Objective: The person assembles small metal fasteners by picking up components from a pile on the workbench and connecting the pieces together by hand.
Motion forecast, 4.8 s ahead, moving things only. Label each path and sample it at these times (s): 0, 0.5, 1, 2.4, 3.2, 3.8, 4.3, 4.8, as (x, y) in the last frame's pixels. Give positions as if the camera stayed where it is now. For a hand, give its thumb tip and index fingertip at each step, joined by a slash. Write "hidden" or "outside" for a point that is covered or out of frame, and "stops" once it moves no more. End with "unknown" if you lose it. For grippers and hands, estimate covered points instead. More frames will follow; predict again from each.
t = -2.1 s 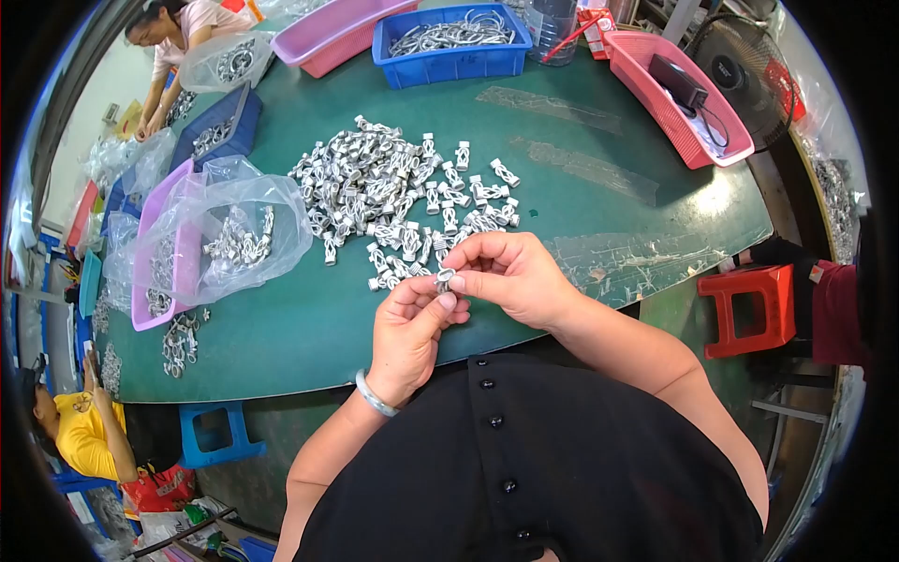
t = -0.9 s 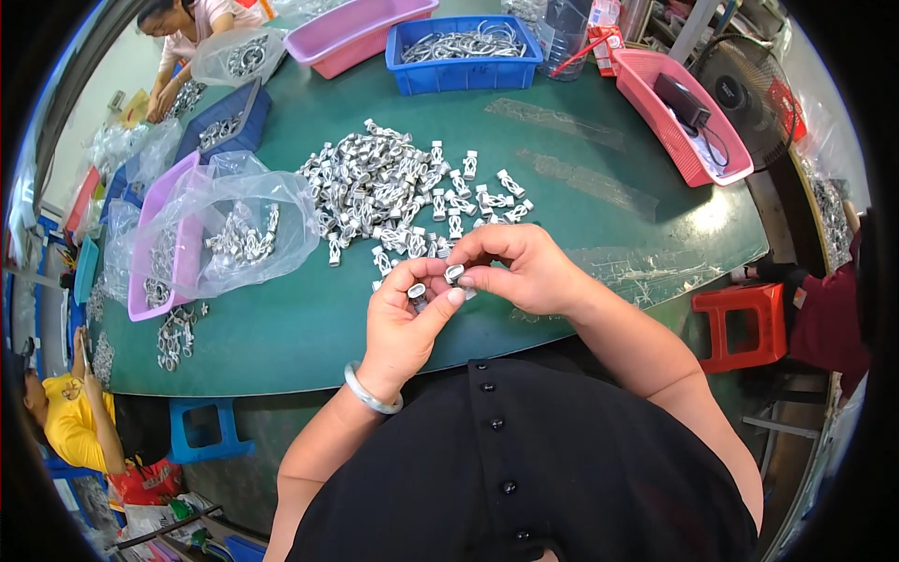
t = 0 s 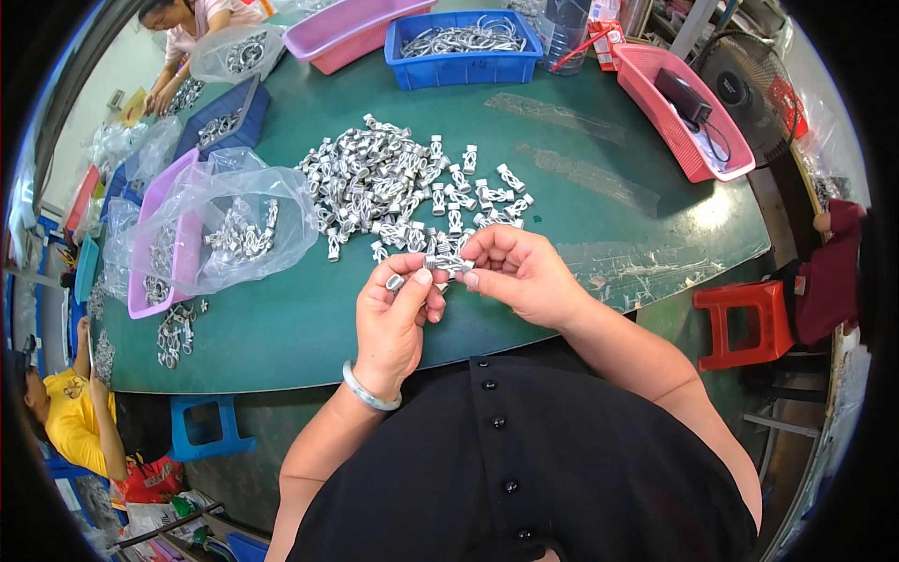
silver metal fastener: (395, 282) (397, 290) (419, 293) hidden hidden hidden hidden hidden
left hand: (422, 272)/(424, 259) (422, 279)/(424, 250) (436, 281)/(451, 277) (210, 214)/(201, 185) (418, 271)/(431, 252) (425, 273)/(434, 257) (443, 288)/(446, 269) (435, 292)/(433, 266)
right hand: (470, 276)/(464, 257) (471, 289)/(467, 267) (471, 282)/(467, 272) (451, 209)/(447, 198) (467, 292)/(455, 280) (461, 292)/(460, 278) (459, 288)/(456, 279) (464, 286)/(466, 273)

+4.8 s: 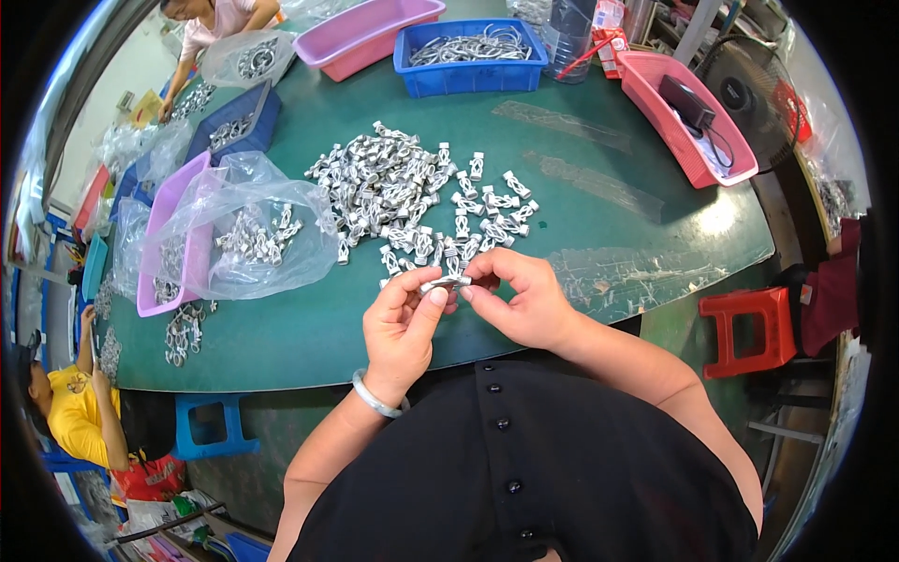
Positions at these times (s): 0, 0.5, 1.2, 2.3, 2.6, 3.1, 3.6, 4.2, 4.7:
silver metal fastener: (445, 282) (455, 286) (444, 286) (445, 284) (446, 287) (437, 293) (403, 313) stops
left hand: (442, 295)/(440, 270) (436, 287)/(449, 280) (454, 294)/(448, 275) (449, 295)/(443, 268) (445, 300)/(439, 262) (429, 295)/(436, 271) (406, 295)/(412, 282) (427, 294)/(427, 278) (438, 301)/(434, 277)
right hand: (470, 289)/(472, 276) (466, 296)/(470, 283) (466, 292)/(463, 289) (470, 292)/(472, 282) (474, 296)/(478, 281) (469, 310)/(473, 296) (450, 247)/(447, 225) (448, 260)/(449, 246) (467, 272)/(465, 258)

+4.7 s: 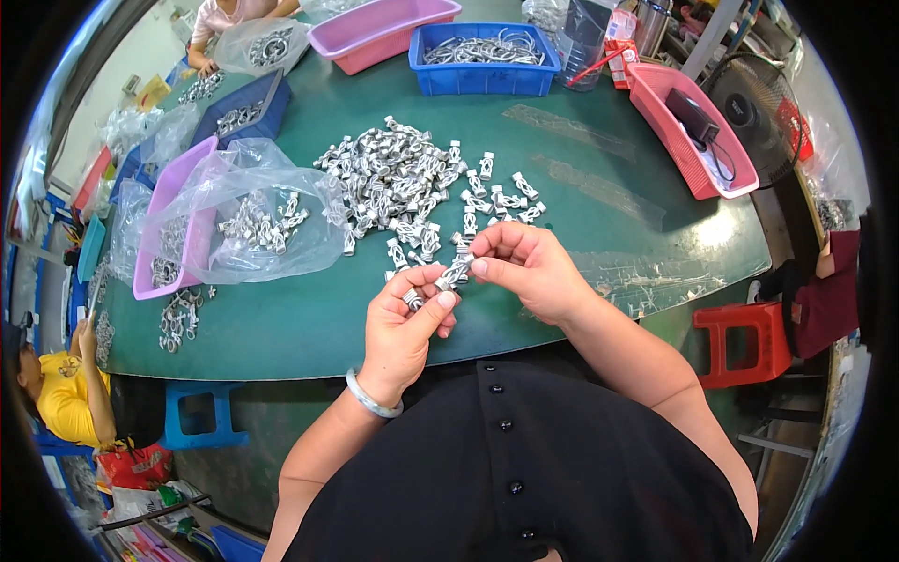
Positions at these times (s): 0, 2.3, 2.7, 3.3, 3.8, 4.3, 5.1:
silver metal fastener: (455, 271) (411, 301) (409, 298) (413, 293) (426, 302) (422, 296) (409, 296)
silver metal fastener: hidden hidden hidden (462, 279) (467, 279) (463, 284) (501, 52)
right hand: (476, 267)/(474, 254) (485, 218)/(472, 208) (479, 224)/(486, 225) (487, 266)/(475, 266) (481, 286)/(472, 274) (480, 294)/(470, 285) (483, 66)/(486, 57)

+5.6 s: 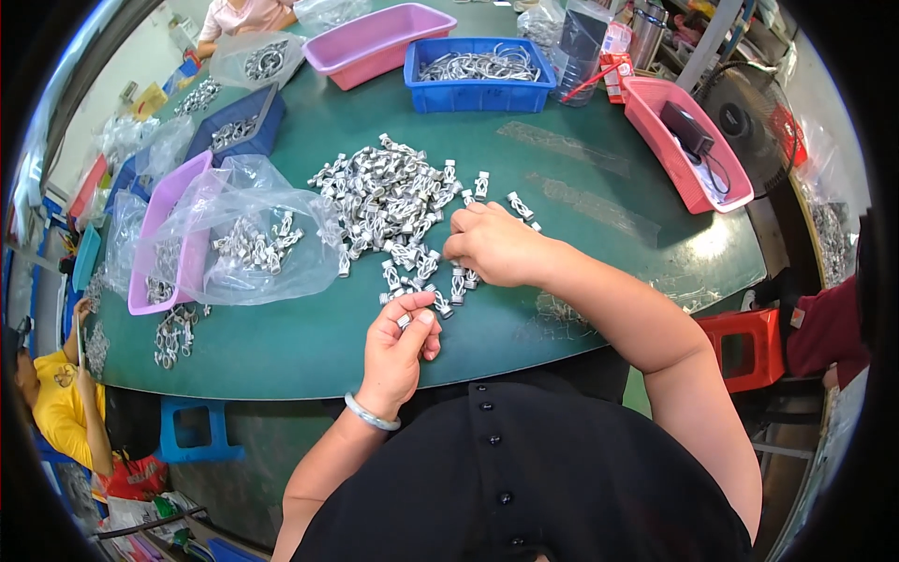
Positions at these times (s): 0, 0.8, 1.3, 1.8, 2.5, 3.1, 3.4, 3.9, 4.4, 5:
left hand: (428, 314)/(432, 301) (428, 314)/(432, 300) (442, 314)/(443, 309) (435, 309)/(435, 310) (448, 317)/(445, 304) (424, 301)/(431, 298) (431, 306)/(444, 304) (428, 306)/(436, 293) (426, 315)/(428, 286) (443, 320)/(433, 284)
right hand: (469, 264)/(454, 256) (468, 281)/(463, 271) (454, 299)/(448, 287) (466, 317)/(455, 308) (468, 321)/(461, 306) (474, 319)/(466, 288) (467, 328)/(459, 300) (468, 329)/(464, 311) (462, 340)/(467, 320) (471, 319)/(465, 317)

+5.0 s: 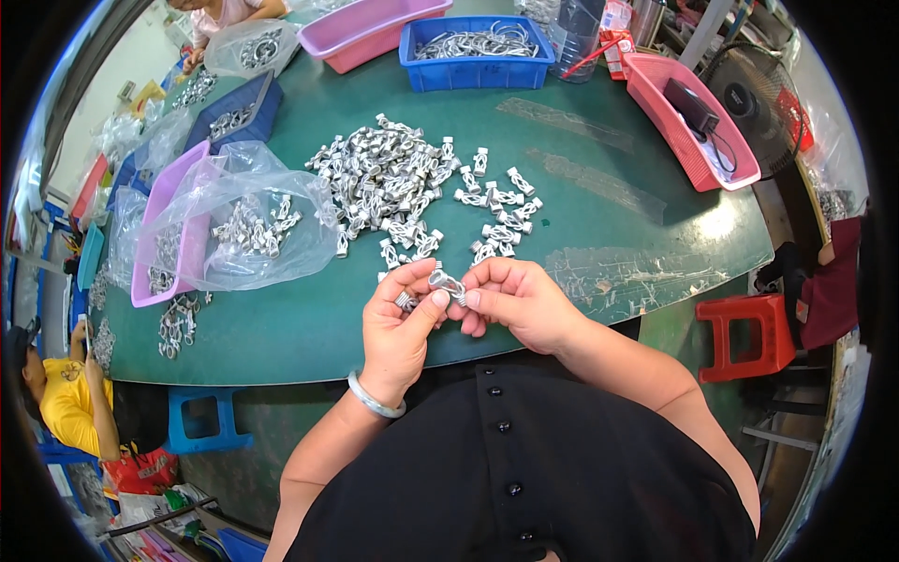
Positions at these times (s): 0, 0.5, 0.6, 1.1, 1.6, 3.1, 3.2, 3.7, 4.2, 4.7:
silver metal fastener: (448, 285) (445, 301) (419, 294) (408, 297) (409, 299) (423, 311) (424, 311) (400, 292) (410, 298) (412, 297)
silver metal fastener: hidden hidden hidden (480, 261) (482, 254) (448, 283) stops
left hand: (441, 297)/(431, 261) (441, 293)/(438, 269) (428, 293)/(432, 275) (425, 297)/(426, 277) (435, 294)/(434, 279) (426, 275)/(429, 278) (426, 275)/(430, 279) (425, 278)/(426, 271) (437, 292)/(434, 258) (436, 295)/(435, 260)
right hand: (470, 296)/(464, 294) (465, 307)/(463, 311) (478, 287)/(478, 282) (494, 269)/(489, 255) (483, 246)/(480, 245) (479, 288)/(462, 270) (479, 288)/(461, 269) (477, 283)/(463, 270) (469, 302)/(468, 279) (472, 299)/(470, 270)

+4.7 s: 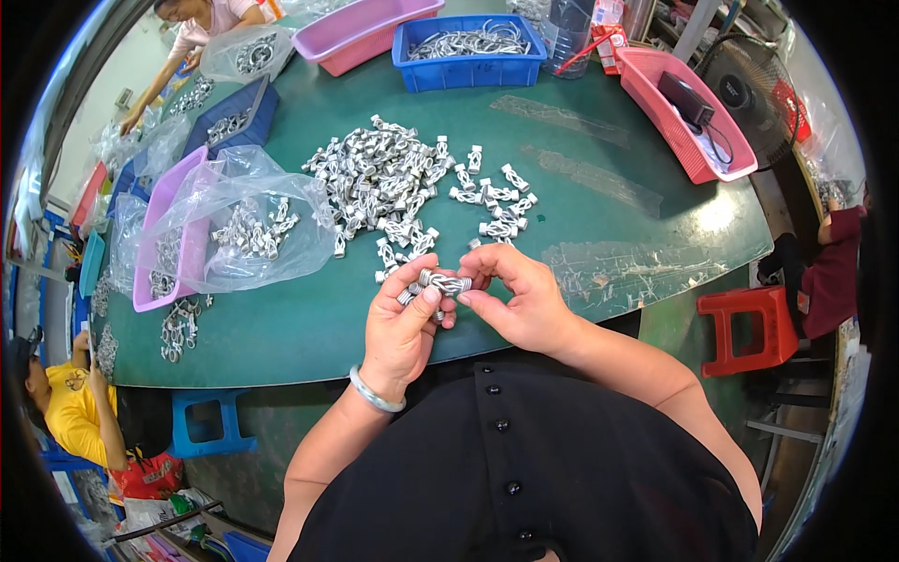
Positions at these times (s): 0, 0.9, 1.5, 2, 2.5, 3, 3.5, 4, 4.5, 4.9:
silver metal fastener: (445, 282) (407, 285) hidden hidden hidden hidden hidden hidden hidden hidden
silver metal fastener: hidden hidden hidden (429, 257) (432, 273) (433, 274) (433, 274) (434, 283) stops
left hand: (432, 293)/(431, 259) (390, 286)/(400, 260) (273, 234)/(263, 212) (419, 290)/(410, 254) (428, 280)/(429, 254) (421, 278)/(429, 258) (418, 277)/(433, 262) (426, 288)/(427, 255) unknown
right hand: (468, 297)/(466, 268) (487, 273)/(481, 254) (446, 244)/(430, 237) (444, 255)/(436, 253) (452, 278)/(440, 269) (461, 280)/(445, 261) (463, 285)/(442, 263) (459, 290)/(454, 279) (462, 296)/(462, 277) (460, 296)/(460, 272)

